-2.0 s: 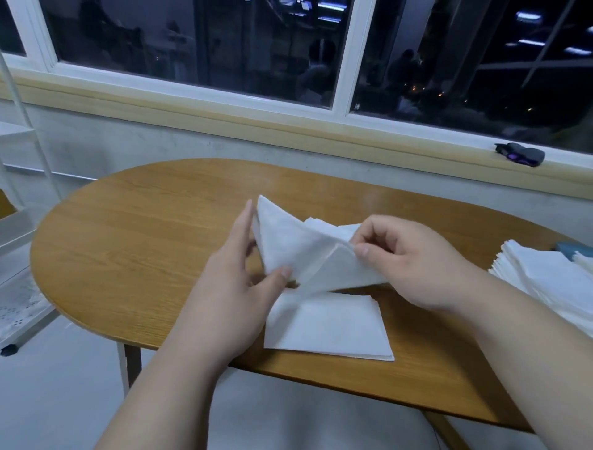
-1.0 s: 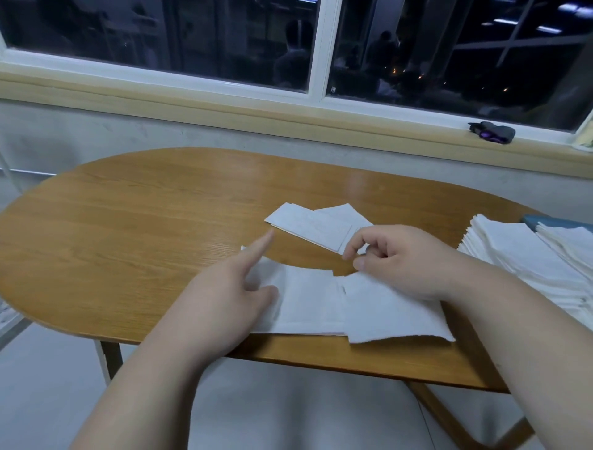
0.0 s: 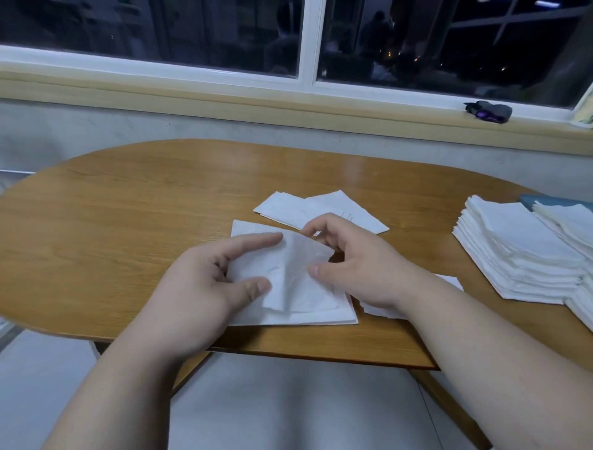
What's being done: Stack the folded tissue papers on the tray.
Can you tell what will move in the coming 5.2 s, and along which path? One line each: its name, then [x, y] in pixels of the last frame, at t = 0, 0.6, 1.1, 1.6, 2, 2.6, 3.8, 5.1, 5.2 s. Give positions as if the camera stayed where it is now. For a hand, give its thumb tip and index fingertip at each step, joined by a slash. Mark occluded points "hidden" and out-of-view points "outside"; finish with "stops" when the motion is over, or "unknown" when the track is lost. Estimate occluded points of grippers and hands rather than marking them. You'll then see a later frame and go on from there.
white folded tissue: [283, 267] [290, 292] [305, 304] [305, 304] [305, 304] hidden hidden hidden hidden
white folded tissue: [408, 295] [408, 295] [408, 295] [440, 325] [455, 346] [321, 305] [317, 314] outside outside
thin stack of white tissues: [298, 315] [298, 315] [298, 315] [298, 315] [298, 315] [298, 315] [319, 334] outside outside
left hand: [267, 282]/[285, 240] [254, 285]/[264, 264] [257, 296]/[264, 290] [284, 319]/[294, 307] [281, 317]/[292, 309] [271, 286]/[272, 221] [272, 312]/[286, 310] [575, 343]/[592, 294] outside
right hand: [309, 261]/[300, 237] [317, 281]/[315, 288] [359, 270]/[355, 277] [424, 380]/[410, 335] [457, 330]/[440, 333] [331, 290]/[303, 226] [361, 301]/[333, 293] outside/[591, 297] outside

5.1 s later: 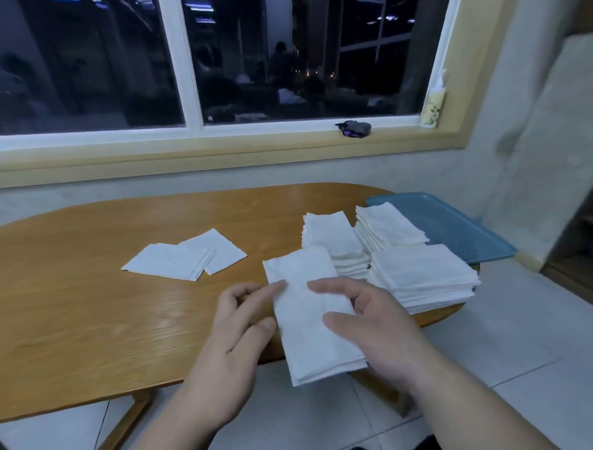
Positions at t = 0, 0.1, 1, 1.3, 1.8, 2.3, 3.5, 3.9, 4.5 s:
white folded tissue: [313, 314] [337, 296] [335, 231] hidden hidden hidden hidden hidden hidden
thin stack of white tissues: [317, 325] [337, 308] [332, 242] [338, 228] [338, 228] [338, 228] [338, 228] hidden hidden
white folded tissue: [164, 261] [164, 261] [164, 261] [164, 261] [164, 261] [164, 258] [157, 338] stops
left hand: [270, 326]/[293, 288] [315, 289]/[321, 269] [325, 235]/[321, 223] [282, 251]/[279, 237] [146, 298]/[144, 285] [145, 300]/[146, 289] [127, 326]/[129, 297] [128, 339]/[135, 329] [129, 340]/[134, 331]
right hand: [323, 319]/[306, 288] [346, 303]/[330, 271] [356, 230]/[339, 219] [297, 231]/[285, 226] [196, 249]/[200, 243] [201, 241]/[200, 248] [194, 284]/[189, 288] [193, 268]/[191, 273] [191, 275]/[195, 273]

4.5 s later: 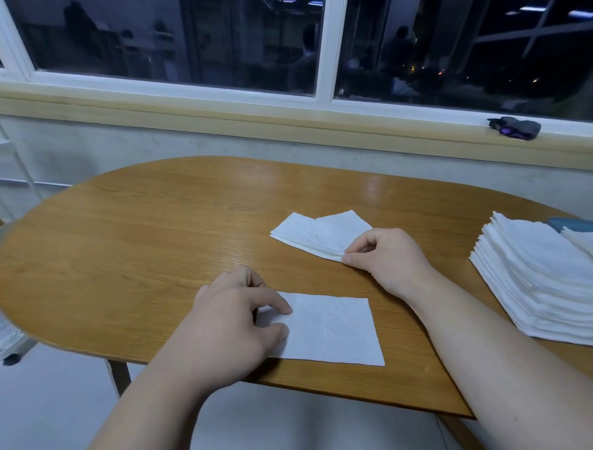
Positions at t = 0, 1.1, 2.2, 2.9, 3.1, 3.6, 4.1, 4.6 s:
white folded tissue: [313, 236] [314, 235] [331, 299] [321, 329] stops
left hand: [288, 319]/[296, 310] [286, 320]/[296, 311] [297, 288]/[273, 220] [288, 303]/[302, 307] [285, 300]/[298, 304] [289, 310]/[298, 300] stops
right hand: [340, 258]/[347, 258] [348, 248]/[346, 257] [369, 235]/[366, 249] [350, 306]/[339, 311] [348, 307]/[344, 317] [367, 240]/[368, 250] [377, 238]/[369, 246] [379, 236]/[370, 243]

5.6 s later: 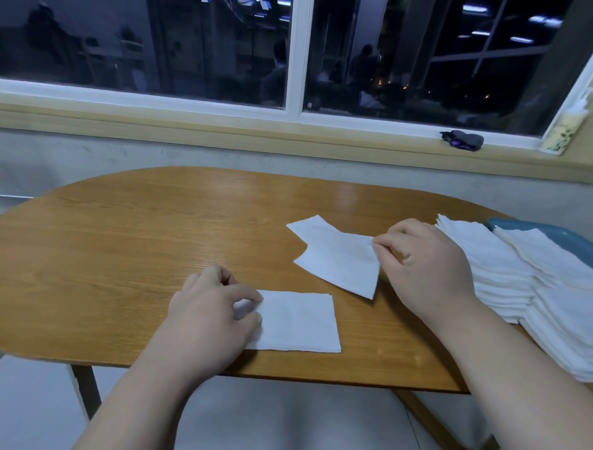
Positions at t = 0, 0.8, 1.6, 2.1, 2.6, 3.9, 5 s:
white folded tissue: [341, 261] [315, 272] [285, 313] [283, 315] [282, 328] [282, 328] hidden
white folded tissue: [313, 229] [313, 229] [313, 229] [319, 237] [318, 238] [290, 277] [284, 319]
white folded tissue: hidden hidden hidden hidden hidden [304, 231] [312, 253]
left hand: [260, 300]/[267, 290] [275, 262]/[250, 213] [255, 306]/[267, 306] [252, 302]/[263, 305] [255, 300]/[262, 299] [264, 269]/[240, 209] [252, 317]/[256, 308]
right hand: [383, 243]/[377, 249] [349, 216]/[348, 219] [343, 262]/[337, 268] [337, 252]/[333, 262] [341, 248]/[336, 258] [339, 239]/[333, 255] [331, 269]/[327, 275]

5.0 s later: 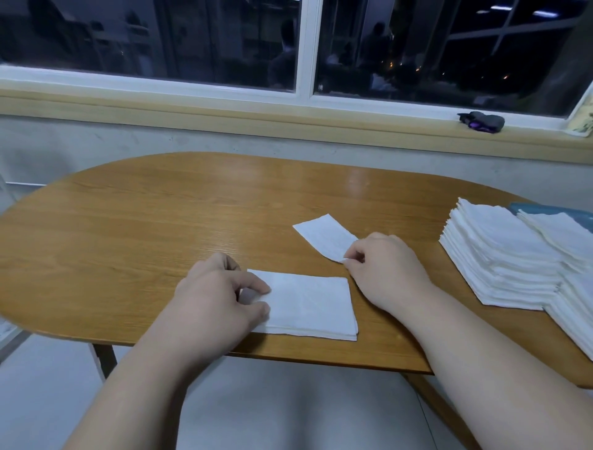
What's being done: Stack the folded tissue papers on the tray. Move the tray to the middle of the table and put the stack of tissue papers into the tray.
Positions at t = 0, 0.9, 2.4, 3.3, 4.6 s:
white folded tissue: [327, 238] [314, 273] [378, 346] outside outside
blue perforated tray: [561, 212] [561, 212] [561, 212] [561, 212] outside
left hand: [269, 300]/[273, 292] [283, 280]/[277, 224] [337, 336]/[371, 338] outside outside
right hand: [347, 254]/[343, 260] [341, 241]/[332, 248] [420, 340]/[401, 330] outside outside

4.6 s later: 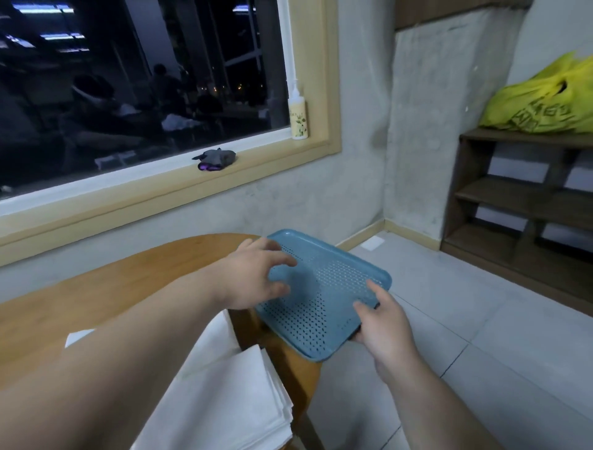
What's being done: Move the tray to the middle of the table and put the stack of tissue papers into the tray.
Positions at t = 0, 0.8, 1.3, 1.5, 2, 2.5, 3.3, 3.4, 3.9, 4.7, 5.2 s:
blue perforated tray: [317, 292] [294, 265] outside outside outside outside outside stops
tall stack of white tissues: [82, 339] [82, 339] [82, 339] [82, 339] [82, 339] [82, 339] [82, 339] outside outside hidden hidden
left hand: [292, 284]/[300, 257] [208, 267]/[214, 235] outside unknown
right hand: [355, 302]/[364, 277] [398, 242]/[383, 217] outside/[34, 317] outside outside outside [88, 367]/[76, 340] [110, 365]/[88, 343] outside/[50, 408] outside outside

